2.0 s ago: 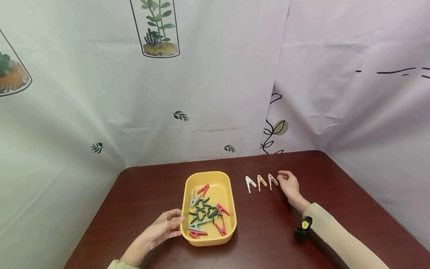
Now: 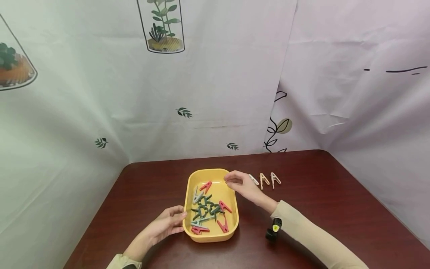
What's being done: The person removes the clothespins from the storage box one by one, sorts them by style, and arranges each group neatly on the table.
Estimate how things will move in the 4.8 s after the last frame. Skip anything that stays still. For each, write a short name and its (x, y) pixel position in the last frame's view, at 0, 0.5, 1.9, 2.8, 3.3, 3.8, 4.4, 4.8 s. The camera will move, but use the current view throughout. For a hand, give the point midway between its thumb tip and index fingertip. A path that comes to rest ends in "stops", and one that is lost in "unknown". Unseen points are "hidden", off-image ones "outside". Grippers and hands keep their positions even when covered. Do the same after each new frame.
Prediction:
right hand: (223, 183) (213, 183) (197, 197) (198, 200) (198, 198) (200, 200) (198, 206) (200, 205)

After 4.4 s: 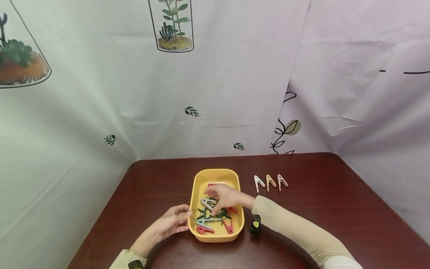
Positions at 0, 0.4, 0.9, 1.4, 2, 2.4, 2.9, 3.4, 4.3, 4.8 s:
pale grey-blue clothespin: (208, 203) (205, 203) (205, 200) (209, 190) (220, 187) (232, 183) (244, 182) (252, 182) (268, 179) (278, 176)
right hand: (204, 206) (206, 205) (204, 202) (209, 193) (221, 190) (234, 187) (245, 186) (253, 186) (269, 183) (280, 180)

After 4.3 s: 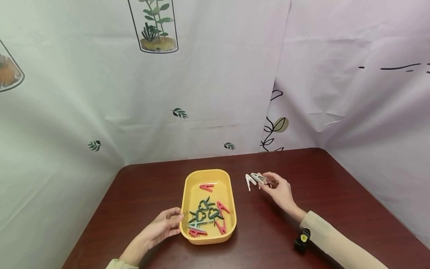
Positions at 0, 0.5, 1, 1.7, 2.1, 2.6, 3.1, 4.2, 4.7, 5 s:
pale grey-blue clothespin: (258, 178) (268, 174) (279, 173) (284, 176) (284, 176) (283, 177) hidden (284, 177) stops
right hand: (260, 181) (270, 178) (281, 176) (286, 180) (285, 180) (286, 177) (277, 172) (242, 179) (227, 191) (217, 199)

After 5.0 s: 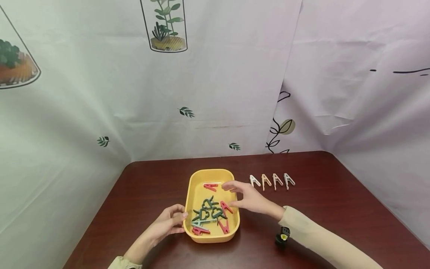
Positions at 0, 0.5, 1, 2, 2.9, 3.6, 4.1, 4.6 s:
mint green clothespin: (198, 223) (198, 223) (198, 223) (202, 224) (203, 225) (203, 224) (205, 212) (211, 206)
right hand: (221, 198) (213, 211) (208, 225) (200, 229) (200, 227) (203, 227) (206, 215) (212, 210)

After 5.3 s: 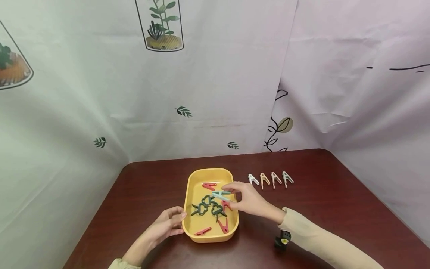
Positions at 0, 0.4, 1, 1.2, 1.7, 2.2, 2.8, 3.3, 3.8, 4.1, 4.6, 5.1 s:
mint green clothespin: (221, 195) (231, 187) (245, 181) (251, 178) (264, 176) (273, 179) (282, 177) (291, 175) (296, 177) stops
right hand: (222, 199) (231, 192) (247, 185) (252, 182) (266, 179) (274, 181) (283, 180) (293, 178) (298, 179) (299, 180) (299, 177) (294, 171)

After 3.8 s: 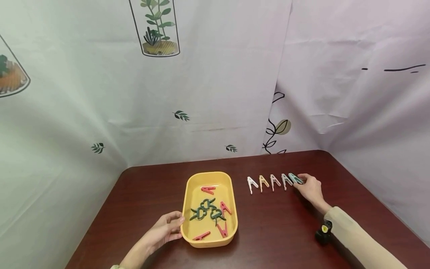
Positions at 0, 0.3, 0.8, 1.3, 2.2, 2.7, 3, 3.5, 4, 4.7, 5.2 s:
right hand: (297, 181) (298, 182) (298, 179) (292, 173) (252, 179) (228, 190) (220, 193) (212, 199) (209, 205) (208, 207) (206, 203)

